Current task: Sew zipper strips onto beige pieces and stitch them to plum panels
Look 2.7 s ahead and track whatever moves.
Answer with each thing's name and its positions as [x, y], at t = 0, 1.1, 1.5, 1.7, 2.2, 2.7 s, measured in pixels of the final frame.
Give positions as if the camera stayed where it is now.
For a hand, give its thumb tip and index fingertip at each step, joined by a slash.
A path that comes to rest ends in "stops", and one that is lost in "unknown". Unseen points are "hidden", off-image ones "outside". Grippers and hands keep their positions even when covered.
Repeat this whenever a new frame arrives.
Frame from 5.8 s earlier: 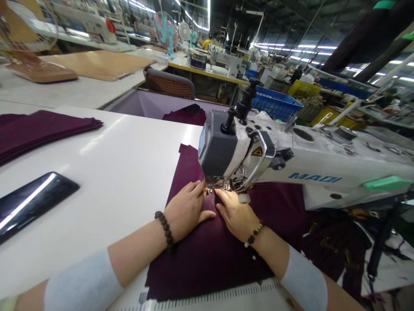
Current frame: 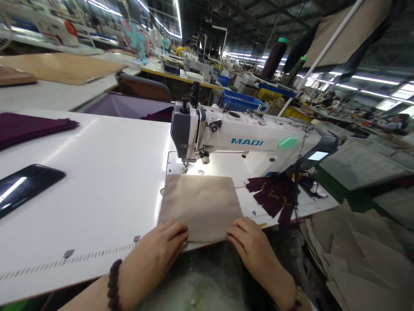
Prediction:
beige fabric piece: [201, 207] [205, 205] [220, 219] [217, 215] [208, 206] [203, 204]
left hand: [186, 239]/[192, 240] [165, 220]/[177, 212] [184, 194]/[194, 188] [185, 193]/[192, 186] [178, 179]/[184, 172] [177, 242]/[195, 233]
right hand: [231, 234]/[226, 237] [224, 224]/[215, 214] [204, 237]/[189, 201] [197, 221]/[191, 194] [187, 196]/[183, 176] [189, 192]/[181, 179]

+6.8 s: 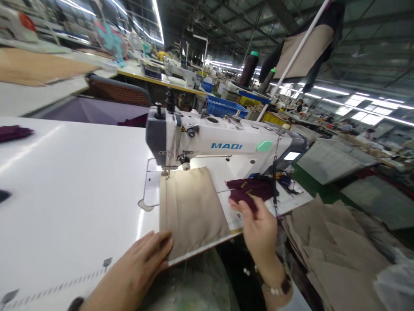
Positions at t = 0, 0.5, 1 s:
plum zipper strip: [244, 200] [166, 217] [168, 215]
right hand: [242, 204]/[238, 202] [180, 223]/[164, 222] [171, 200]/[167, 187]

